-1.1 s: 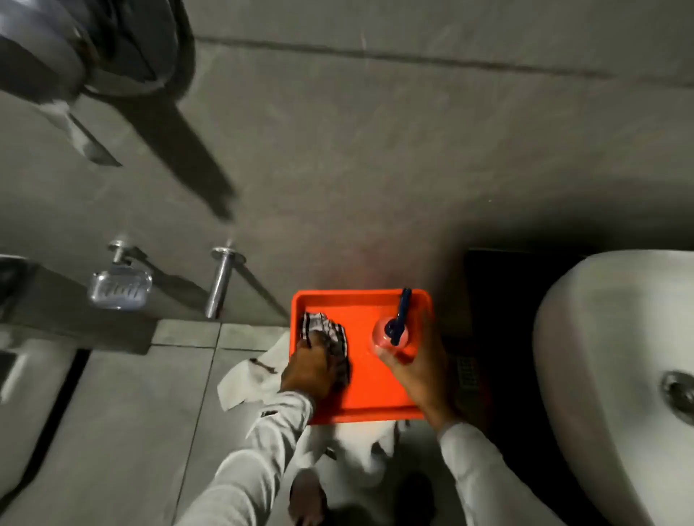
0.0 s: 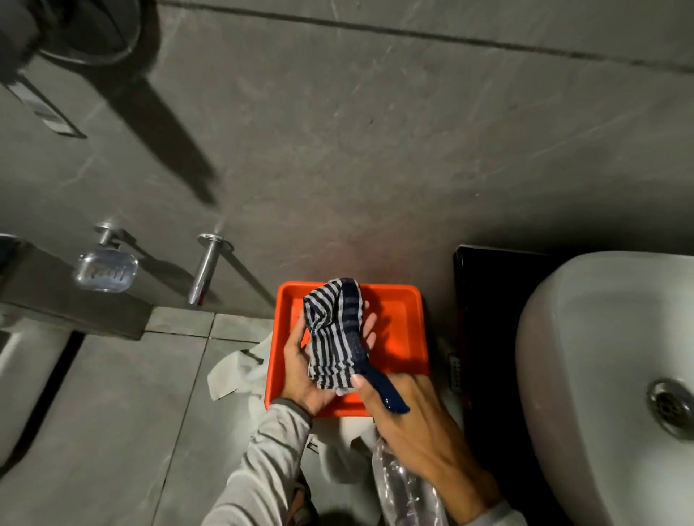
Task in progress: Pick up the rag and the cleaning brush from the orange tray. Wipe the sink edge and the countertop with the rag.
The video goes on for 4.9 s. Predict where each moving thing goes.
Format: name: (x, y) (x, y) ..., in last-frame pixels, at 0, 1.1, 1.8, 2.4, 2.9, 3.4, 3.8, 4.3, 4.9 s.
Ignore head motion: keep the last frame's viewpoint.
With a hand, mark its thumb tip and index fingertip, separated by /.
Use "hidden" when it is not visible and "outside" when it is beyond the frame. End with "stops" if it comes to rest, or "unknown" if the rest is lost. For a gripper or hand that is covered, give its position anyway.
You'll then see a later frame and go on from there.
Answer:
navy and white striped rag: (335, 331) (317, 314) (495, 343) (502, 305) (489, 346) outside outside outside outside
clear spray bottle with dark blue nozzle: (399, 456) (359, 337) stops
left hand: (315, 309)/(359, 310) (307, 289)/(300, 251) (514, 403)/(515, 351) (502, 342)/(502, 294) (488, 383)/(482, 332) outside/(569, 498) outside outside outside
right hand: (360, 376)/(379, 410) (390, 346)/(405, 298) outside/(627, 470) outside/(622, 442) outside/(634, 449) outside (499, 500)/(512, 459) outside outside

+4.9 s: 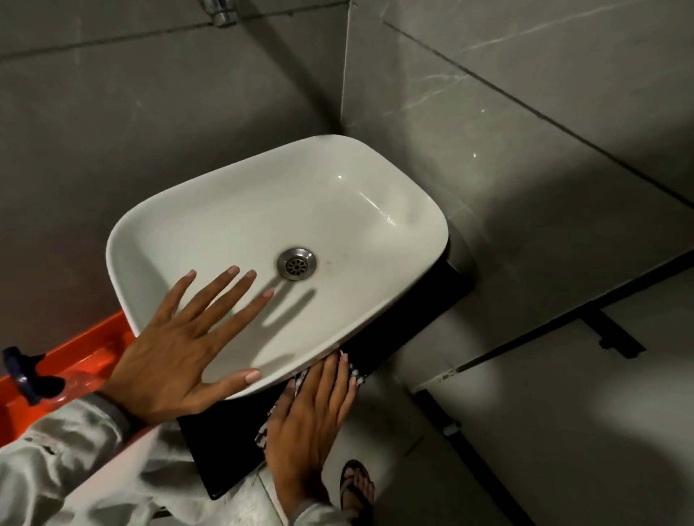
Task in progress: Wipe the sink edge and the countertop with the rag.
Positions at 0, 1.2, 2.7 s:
navy and white striped rag: (304, 396) hidden (122, 267)
left hand: (260, 368)/(266, 294) (258, 367)/(264, 291) outside
right hand: (295, 380)/(322, 351) (423, 290)/(443, 267) (128, 292)/(132, 252)

